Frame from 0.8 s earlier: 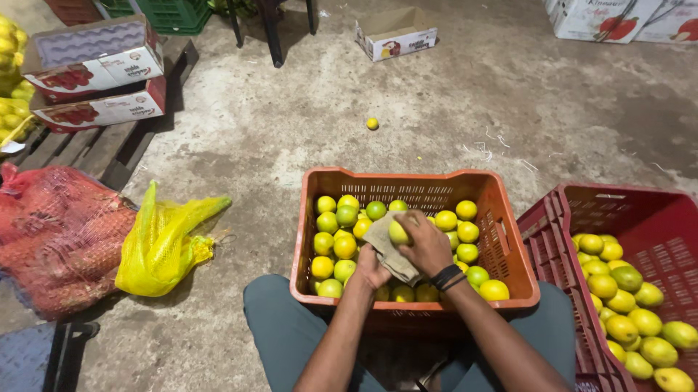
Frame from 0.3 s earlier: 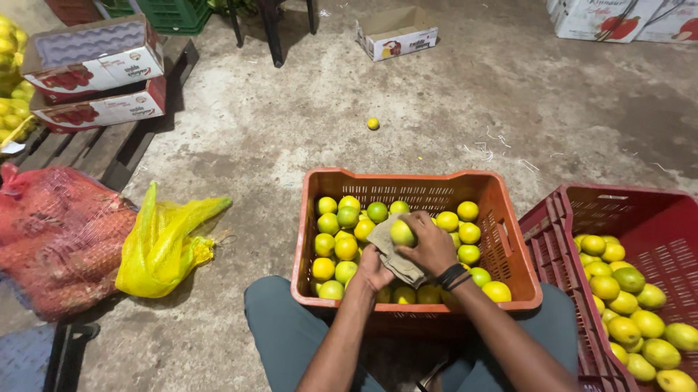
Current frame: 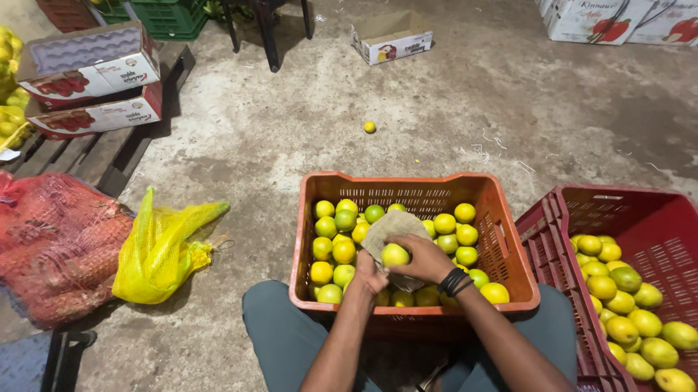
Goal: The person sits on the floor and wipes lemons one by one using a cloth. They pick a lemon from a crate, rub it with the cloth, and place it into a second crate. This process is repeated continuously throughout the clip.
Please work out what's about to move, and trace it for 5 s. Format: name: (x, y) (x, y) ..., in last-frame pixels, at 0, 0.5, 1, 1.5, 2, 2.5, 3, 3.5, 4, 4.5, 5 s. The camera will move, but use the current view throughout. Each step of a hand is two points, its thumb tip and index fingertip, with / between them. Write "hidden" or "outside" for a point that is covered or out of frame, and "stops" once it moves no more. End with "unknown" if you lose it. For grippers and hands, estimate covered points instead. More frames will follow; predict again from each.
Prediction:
yellow-green lemon: (395, 256) (390, 254) (397, 246) (393, 253) (390, 251) (391, 248) (392, 247) (389, 252) (393, 242) stops
right hand: (389, 267)/(387, 236) (391, 267)/(386, 234) (396, 262)/(393, 228) (393, 269)/(387, 236) (385, 262)/(386, 232) (391, 258)/(393, 230) (386, 251)/(392, 229) (390, 259)/(381, 231) (392, 254)/(389, 222) stops

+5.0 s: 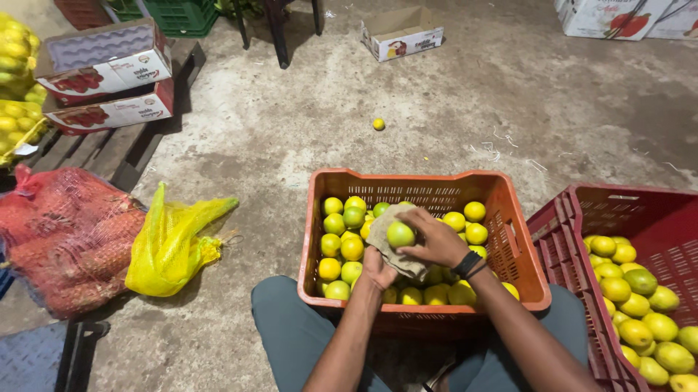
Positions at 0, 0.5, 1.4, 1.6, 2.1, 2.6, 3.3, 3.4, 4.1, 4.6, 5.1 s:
yellow-green lemon: (401, 234) (402, 240) (405, 235) (400, 249) (400, 244) (400, 250) (400, 258) (401, 260) (404, 235) (404, 234) (400, 253)
right hand: (400, 253)/(397, 220) (405, 257)/(399, 224) (410, 254)/(395, 226) (399, 261)/(397, 230) (399, 262)/(395, 228) (395, 263)/(393, 228) (397, 270)/(396, 240) (397, 271)/(393, 240) (401, 256)/(402, 224) (400, 253)/(399, 221) (402, 267)/(395, 234)

